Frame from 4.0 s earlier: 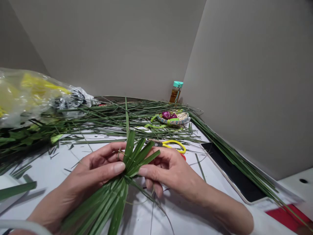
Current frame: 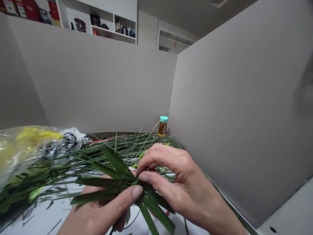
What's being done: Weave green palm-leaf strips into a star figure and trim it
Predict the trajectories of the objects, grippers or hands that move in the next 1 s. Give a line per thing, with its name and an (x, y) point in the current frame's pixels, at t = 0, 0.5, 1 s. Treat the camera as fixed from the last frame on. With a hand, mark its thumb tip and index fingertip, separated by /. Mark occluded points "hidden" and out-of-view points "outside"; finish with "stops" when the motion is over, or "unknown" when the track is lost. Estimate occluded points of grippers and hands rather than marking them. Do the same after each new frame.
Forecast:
right hand: (140, 170)/(137, 180) (139, 173)/(144, 183) (146, 156)/(152, 159)

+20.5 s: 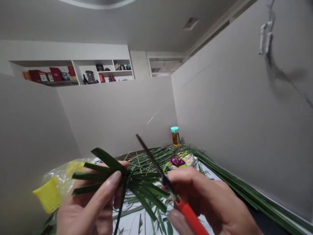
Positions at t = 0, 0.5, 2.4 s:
woven green palm-leaf figure: hidden (134, 180) (123, 207)
red and yellow scissors: (175, 199) (188, 138) (183, 190)
right hand: (167, 214)/(158, 191) (179, 140)/(181, 137) (193, 194)/(175, 186)

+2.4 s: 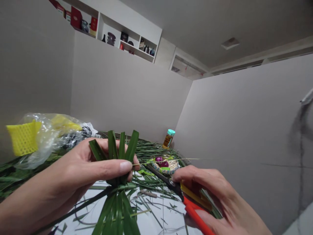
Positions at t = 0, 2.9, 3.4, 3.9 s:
red and yellow scissors: (180, 193) (177, 192) (178, 185) (188, 168)
left hand: (128, 162)/(125, 152) (136, 161)/(131, 164) (135, 156)/(132, 157) (135, 153)/(130, 157)
right hand: (188, 200)/(174, 185) (177, 204)/(170, 181) (177, 191)/(166, 181) (175, 178)/(173, 166)

